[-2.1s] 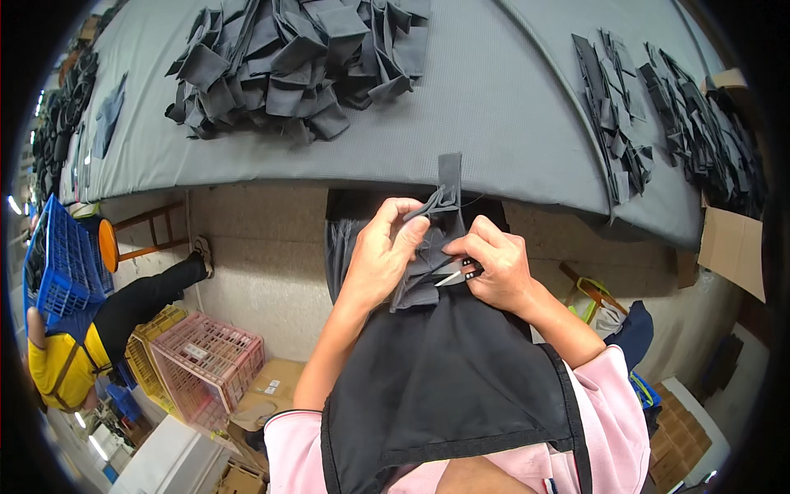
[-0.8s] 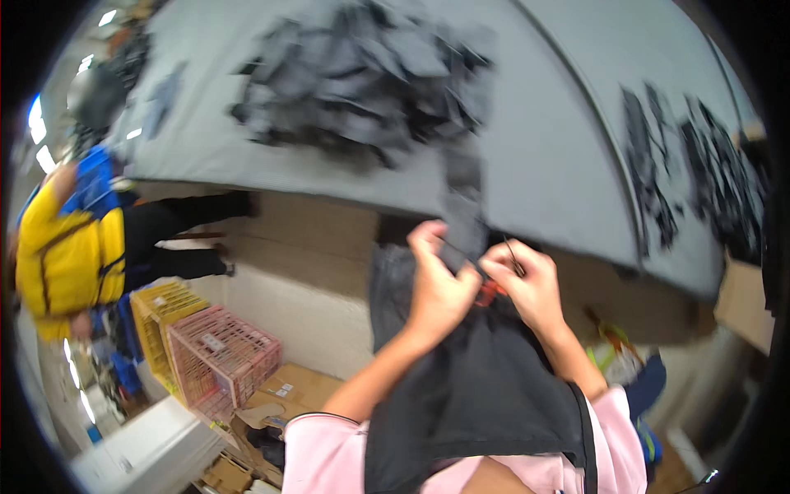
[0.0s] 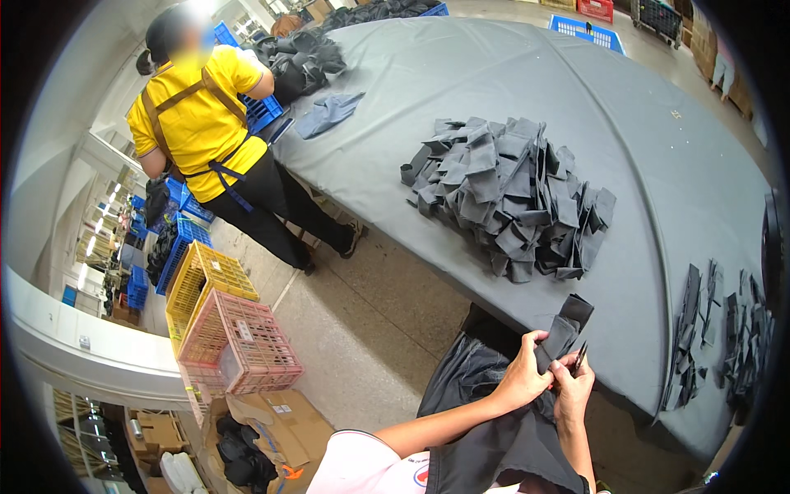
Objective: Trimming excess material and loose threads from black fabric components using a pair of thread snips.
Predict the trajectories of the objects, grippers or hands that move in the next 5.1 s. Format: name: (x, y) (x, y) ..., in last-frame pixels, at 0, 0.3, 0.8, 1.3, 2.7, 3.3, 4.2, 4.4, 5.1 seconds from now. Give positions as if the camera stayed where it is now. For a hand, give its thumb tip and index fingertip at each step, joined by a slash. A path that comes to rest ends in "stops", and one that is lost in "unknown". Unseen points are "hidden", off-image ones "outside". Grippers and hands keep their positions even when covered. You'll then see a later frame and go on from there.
dark gray fabric strip with loops: (562, 336) (565, 337) (560, 336) (552, 352) (544, 340) (546, 337) (543, 341) (534, 340) (533, 335)
thread snips with orange cord: (580, 356) (582, 361) (581, 354) (575, 370) (557, 378) (557, 375) (547, 384) (539, 396) (545, 411)
left hand: (553, 370)/(541, 334) (555, 367)/(545, 333) (549, 363)/(541, 331) (554, 367)/(545, 341) (544, 370)/(542, 345) (546, 367)/(543, 344) (536, 338)/(554, 345) (518, 319)/(550, 332) (518, 322)/(547, 327)
right hand: (556, 364)/(562, 365) (558, 364)/(563, 366) (571, 355)/(563, 352) (561, 367)/(558, 377) (559, 391)/(568, 372) (560, 390)/(569, 372) (541, 389)/(546, 375) (529, 400)/(545, 385) (527, 409)/(547, 382)

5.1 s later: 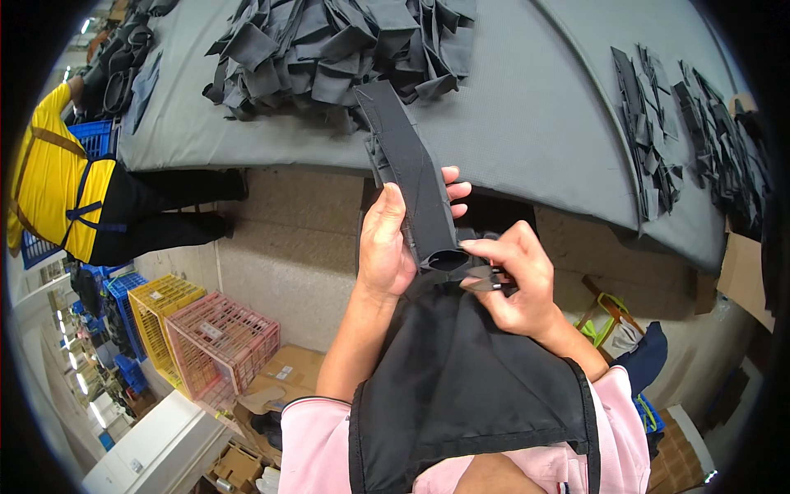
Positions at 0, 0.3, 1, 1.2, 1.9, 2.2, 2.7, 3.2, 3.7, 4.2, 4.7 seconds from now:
dark gray fabric strip with loops: (417, 185) (407, 190) (421, 196) (422, 196) (414, 194) (418, 192) (431, 195) (442, 195) (433, 199) (437, 206) (441, 213)
thread snips with orange cord: (488, 280) (445, 307) (455, 268) (448, 268) (449, 272) (457, 265) (454, 236) (462, 239) (487, 242) (485, 242) (483, 247)
left hand: (384, 179)/(436, 165) (367, 168)/(415, 157) (384, 172)/(434, 162) (384, 174)/(434, 163) (381, 176)/(428, 165) (387, 177)/(431, 167) (402, 190)/(438, 181) (415, 193)/(446, 185) (405, 192)/(435, 184) (410, 194)/(440, 188) (417, 199)/(446, 196)
right hand: (464, 283)/(470, 241) (454, 286)/(448, 280) (462, 277)/(467, 256) (454, 277)/(459, 258) (457, 281)/(462, 265) (458, 270)/(463, 255) (461, 245)/(468, 226) (468, 246)/(474, 232) (484, 253)/(497, 234) (493, 252)/(502, 236) (490, 260)/(497, 242)

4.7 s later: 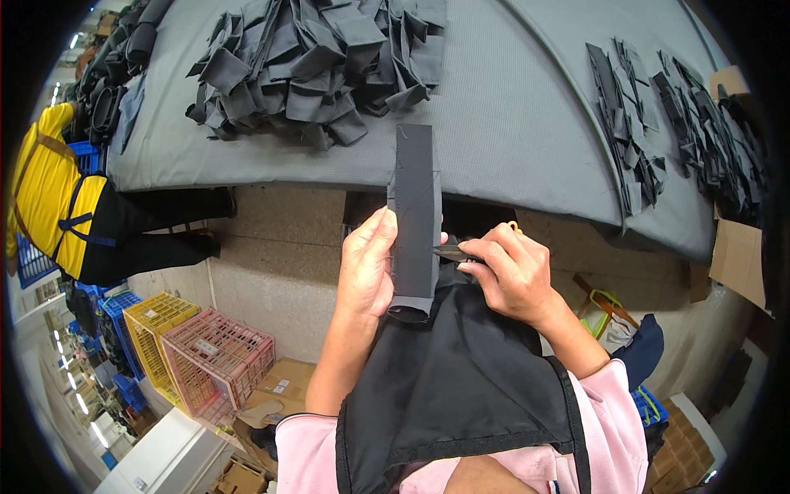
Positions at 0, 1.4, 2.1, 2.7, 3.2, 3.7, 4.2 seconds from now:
dark gray fabric strip with loops: (415, 222) (388, 242) (403, 240) (409, 232) (413, 232) (418, 230) (429, 240)
thread snips with orange cord: (458, 253) (424, 263) (410, 279) (453, 276) (464, 216) (475, 215) (449, 222)
left hand: (390, 210)/(419, 205) (384, 229)/(406, 244) (396, 227)/(434, 230) (410, 223)/(426, 206) (429, 231)/(429, 224) (438, 235)/(436, 227) (453, 246)/(449, 228)
right hand: (467, 265)/(472, 248) (424, 270)/(430, 249) (415, 284)/(415, 268) (427, 290)/(424, 268) (468, 224)/(465, 197) (471, 224)/(473, 202) (453, 231)/(458, 212)

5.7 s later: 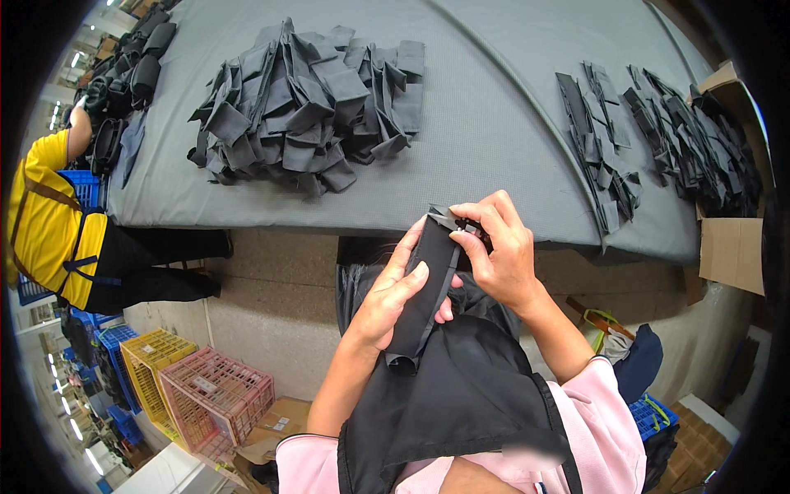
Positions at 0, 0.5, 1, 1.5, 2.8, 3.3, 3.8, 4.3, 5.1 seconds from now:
dark gray fabric strip with loops: (426, 284) (426, 285) (429, 290) (445, 240) (421, 320) (415, 311) (394, 292) (414, 292) (435, 318)
thread snips with orange cord: (459, 225) (470, 226) (461, 221) (493, 209) (504, 299) (454, 288) (432, 275) (454, 283) (460, 310)
left hand: (423, 261)/(424, 221) (424, 262)/(424, 223) (432, 265)/(431, 223) (451, 256)/(437, 210) (429, 301)/(428, 279) (422, 297)/(417, 256) (403, 281)/(402, 240) (426, 284)/(423, 232) (450, 313)/(447, 256)
right hand: (458, 232)/(462, 211) (473, 231)/(475, 213) (463, 227)/(464, 214) (487, 210)/(484, 195) (472, 295)/(472, 283) (458, 295)/(453, 279) (435, 283)/(435, 265) (451, 294)/(456, 270) (461, 316)/(467, 297)

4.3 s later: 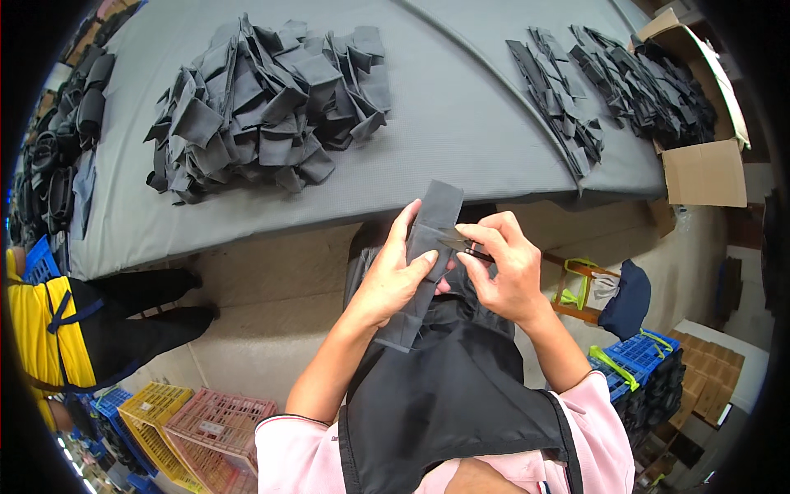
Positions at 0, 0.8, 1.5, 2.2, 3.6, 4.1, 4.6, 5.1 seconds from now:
dark gray fabric strip with loops: (423, 266) (449, 287) (453, 269) (451, 255) (453, 232) (460, 252) (460, 251) (458, 242)
thread snips with orange cord: (465, 245) (475, 270) (498, 255) (475, 256) (489, 241) (479, 246) (479, 247) (508, 235)
left hand: (436, 253)/(417, 205) (465, 276)/(446, 223) (470, 255)/(457, 227) (459, 240)/(450, 236) (462, 226)/(453, 213) (471, 253)/(467, 228) (472, 251)/(467, 228) (467, 244)/(454, 217)
right hand: (463, 257)/(466, 230) (477, 277)/(480, 255) (482, 256)/(492, 236) (459, 252)/(468, 246) (490, 251)/(489, 232) (485, 254)/(485, 235) (483, 253)/(483, 237) (503, 242)/(511, 226)

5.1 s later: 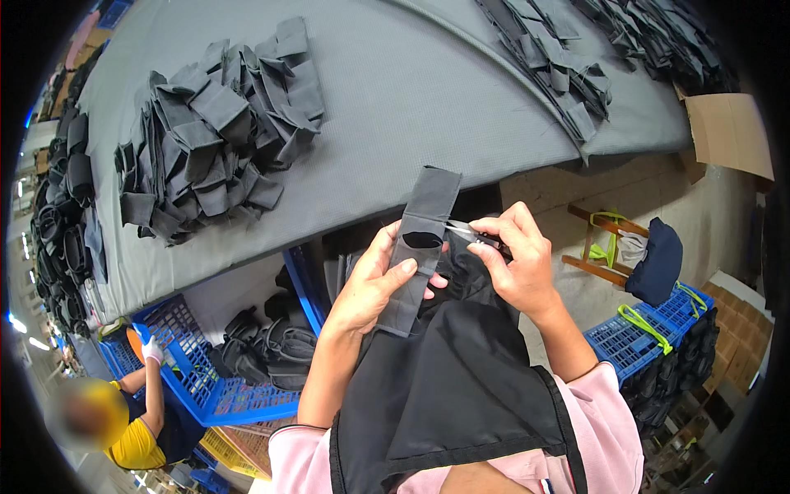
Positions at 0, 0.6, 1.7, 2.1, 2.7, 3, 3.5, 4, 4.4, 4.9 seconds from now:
dark gray fabric strip with loops: (417, 252) (418, 251) (420, 250) (426, 255) (430, 258) (431, 259) (383, 223) (386, 213) (389, 213) (392, 214)
thread snips with orange cord: (478, 237) (463, 232) (469, 231) (447, 231) (448, 233) (459, 232) (466, 259) (443, 289) stops
left hand: (422, 260)/(417, 219) (423, 262)/(421, 223) (425, 258)/(424, 218) (430, 265)/(428, 224) (434, 270)/(432, 227) (437, 272)/(432, 230) (369, 215)/(389, 203) (374, 202)/(388, 192) unknown
right hand: (474, 245)/(480, 227) (462, 238)/(462, 220) (465, 238)/(470, 219) (465, 241)/(453, 221) (468, 239)/(450, 220) (457, 239)/(456, 221) (456, 271)/(460, 249) (447, 299)/(448, 281) stops

